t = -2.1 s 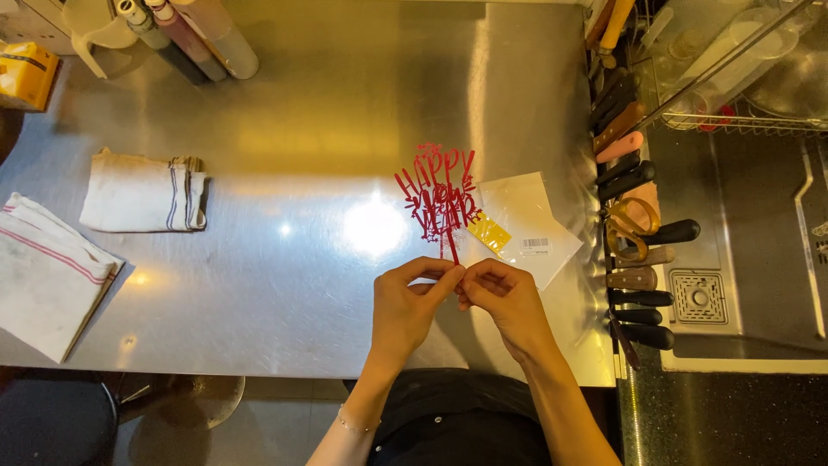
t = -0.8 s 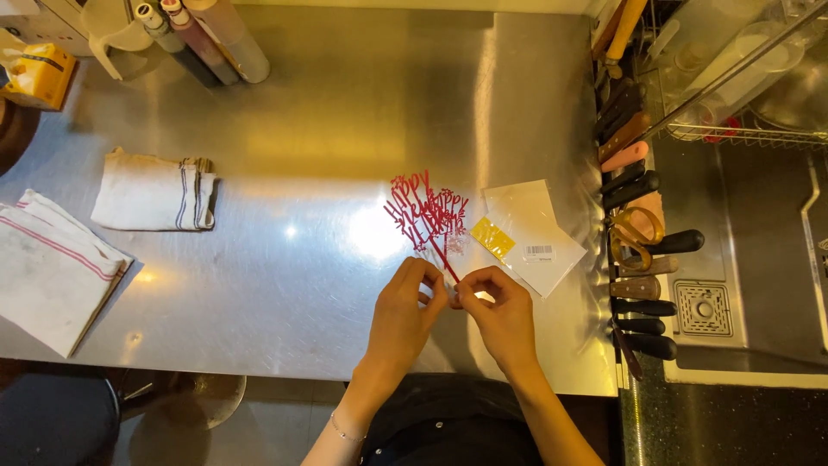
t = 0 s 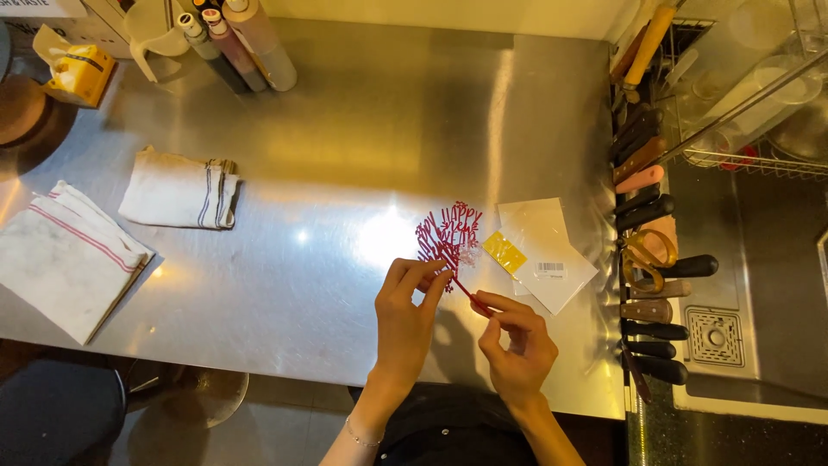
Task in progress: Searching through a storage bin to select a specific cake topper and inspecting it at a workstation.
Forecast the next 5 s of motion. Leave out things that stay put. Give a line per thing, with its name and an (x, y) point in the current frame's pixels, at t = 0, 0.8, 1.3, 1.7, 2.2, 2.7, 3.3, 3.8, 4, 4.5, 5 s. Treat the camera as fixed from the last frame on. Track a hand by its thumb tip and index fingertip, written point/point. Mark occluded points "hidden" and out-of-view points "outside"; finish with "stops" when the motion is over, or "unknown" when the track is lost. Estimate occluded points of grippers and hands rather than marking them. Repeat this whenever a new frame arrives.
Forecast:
red Happy New Year cake topper: (440, 252) (446, 271) (455, 275) (467, 275) (507, 241) (531, 235) (442, 224) (409, 213) (406, 214) (409, 215) (413, 219)
left hand: (447, 277)/(444, 266) (451, 285)/(452, 282) (457, 278)/(455, 269) (452, 270)/(458, 269) (414, 257)/(404, 242) (431, 275)/(420, 245) (483, 295)/(473, 283) (463, 279)/(455, 269) (467, 278)/(458, 267) (469, 279)/(459, 265) (475, 281)/(467, 270)
right hand: (488, 318)/(494, 314) (456, 295)/(457, 284) (472, 291)/(477, 280) (465, 279)/(473, 281) (507, 261)/(500, 255) (523, 261)/(521, 251) (448, 290)/(475, 252) (474, 292)/(470, 291) (475, 290)/(470, 288) (479, 289)/(473, 286) (478, 288)/(478, 289)

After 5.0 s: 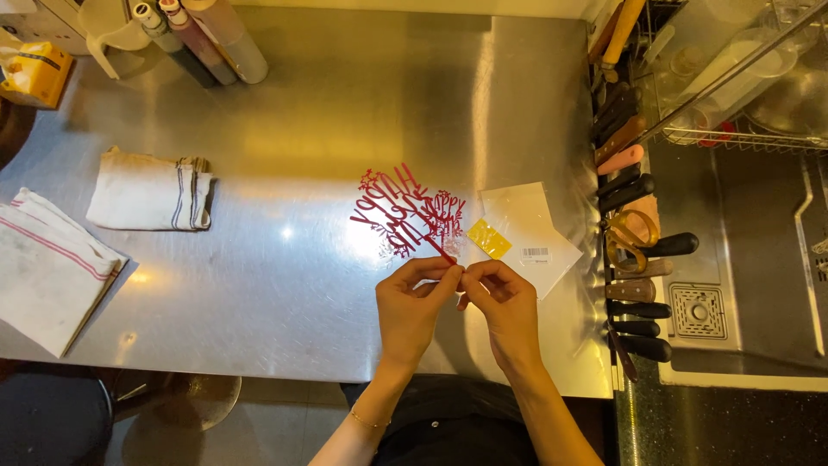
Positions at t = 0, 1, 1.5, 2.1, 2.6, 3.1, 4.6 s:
red Happy New Year cake topper: (393, 210) (395, 258) (405, 256) (407, 258) (426, 264) (425, 253) (401, 255)
left hand: (460, 269)/(451, 259) (455, 288)/(463, 284) (404, 263)/(400, 256) (437, 278)/(440, 275) (419, 273)/(419, 274) (371, 257)/(373, 264) (436, 262)/(432, 256)
right hand: (463, 276)/(463, 278) (467, 282)/(462, 287) (491, 267)/(488, 274) (480, 282)/(436, 261) (453, 277)/(446, 283) (458, 275)/(451, 278) (446, 276)/(445, 270)

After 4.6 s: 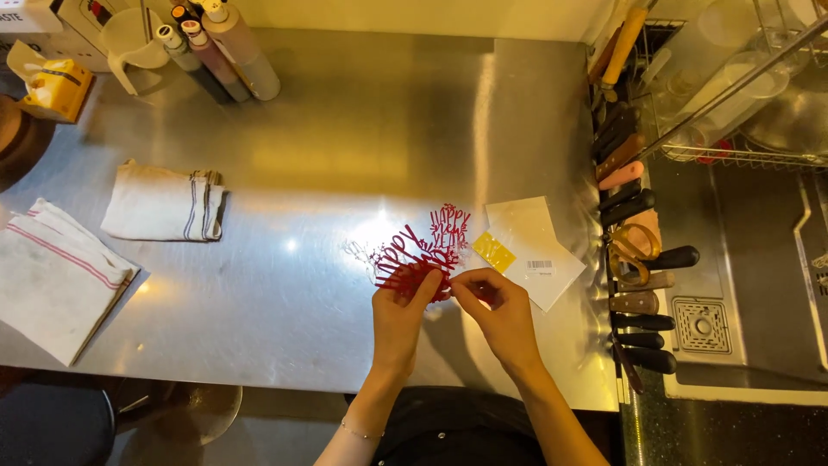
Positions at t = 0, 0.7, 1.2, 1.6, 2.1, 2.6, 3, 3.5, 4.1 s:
red Happy New Year cake topper: (413, 264) (421, 267) (421, 277) (426, 289) (378, 298) stops
small gold foil packet: (493, 251) (493, 251) (493, 251) (493, 251) (493, 251) (502, 257) (514, 279) (493, 298) (320, 282)
clear plastic bag with barcode: (537, 263) (537, 263) (537, 263) (537, 263) (542, 260) (527, 270) (540, 285) (536, 295) (516, 298)
left hand: (443, 272)/(439, 267) (459, 287)/(445, 273) (467, 301)/(446, 283) (465, 299)/(452, 288) (387, 318)/(368, 315) (474, 286)/(465, 272) (512, 253)/(518, 232) (488, 274)/(488, 261) (342, 290)/(342, 286)
right hand: (453, 286)/(452, 280) (453, 289)/(456, 285) (453, 301)/(458, 295) (455, 298)/(458, 296) (495, 271)/(506, 266) (520, 263)/(549, 239) (539, 276)/(546, 287) (541, 284)/(544, 292) (493, 253)/(492, 249)

